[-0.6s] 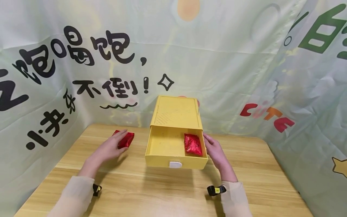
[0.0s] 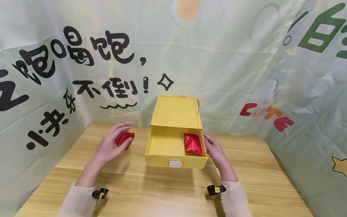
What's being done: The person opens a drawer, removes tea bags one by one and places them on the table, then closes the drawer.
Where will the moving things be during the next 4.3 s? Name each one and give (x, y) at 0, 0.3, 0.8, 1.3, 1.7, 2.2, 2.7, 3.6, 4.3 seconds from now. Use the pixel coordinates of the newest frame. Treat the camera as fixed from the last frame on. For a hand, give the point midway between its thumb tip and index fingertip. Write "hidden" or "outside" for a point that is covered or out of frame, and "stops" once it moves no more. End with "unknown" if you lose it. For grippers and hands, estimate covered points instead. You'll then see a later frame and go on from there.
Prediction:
left hand: (133, 134) (140, 132) (159, 133) (178, 141) (186, 145) (193, 148) (197, 149) (193, 148) (191, 145)

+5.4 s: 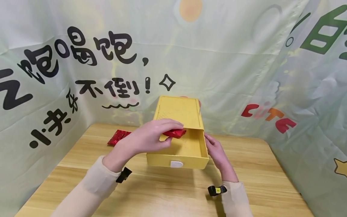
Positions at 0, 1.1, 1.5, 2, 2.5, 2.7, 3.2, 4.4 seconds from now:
red foil tea bag: (175, 133) (144, 117) (138, 122) (139, 129) (140, 136) (141, 137) (141, 140) (140, 140)
left hand: (180, 134) (144, 119) (140, 122) (141, 129) (143, 135) (143, 137) (143, 142) (143, 146)

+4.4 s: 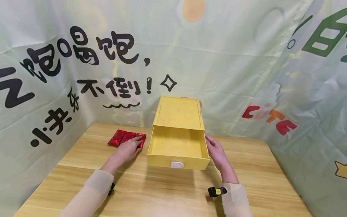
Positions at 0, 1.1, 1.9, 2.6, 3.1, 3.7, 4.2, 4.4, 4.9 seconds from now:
yellow drawer with white handle: (178, 151) (178, 151) (178, 151) (178, 151) (178, 151) (178, 151) (178, 149) (177, 147) (177, 142)
left hand: (143, 146) (141, 133) (163, 149) (184, 167) (185, 167) (185, 167) (185, 163) (183, 160) (183, 151)

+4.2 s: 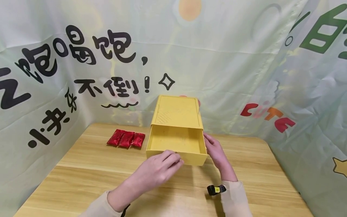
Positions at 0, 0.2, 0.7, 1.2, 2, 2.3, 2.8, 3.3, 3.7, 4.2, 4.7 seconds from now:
yellow drawer with white handle: (176, 148) (176, 146) (176, 140) (176, 135) stops
left hand: (183, 162) (182, 159) (181, 149) (181, 141) (182, 136) (182, 136) (184, 146) (182, 147) (180, 149) stops

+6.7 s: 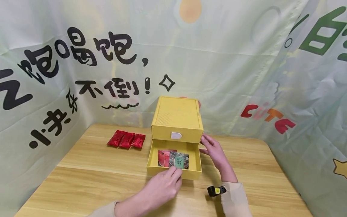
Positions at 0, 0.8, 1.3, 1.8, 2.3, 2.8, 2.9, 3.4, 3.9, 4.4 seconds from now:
left hand: (178, 179) (184, 173) (179, 154) (179, 158) (180, 160) (179, 161) (179, 160) (180, 157) (179, 156) (177, 151)

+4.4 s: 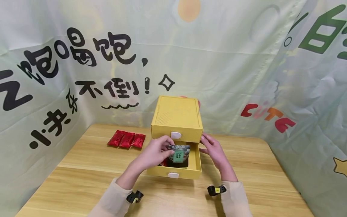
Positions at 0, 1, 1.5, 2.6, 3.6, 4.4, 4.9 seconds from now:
green and black tea bag: (178, 155) (162, 145) (144, 141) (114, 143) (105, 155) stops
left hand: (177, 150) (160, 138) (143, 132) (117, 133) (108, 146) (105, 148) (104, 145)

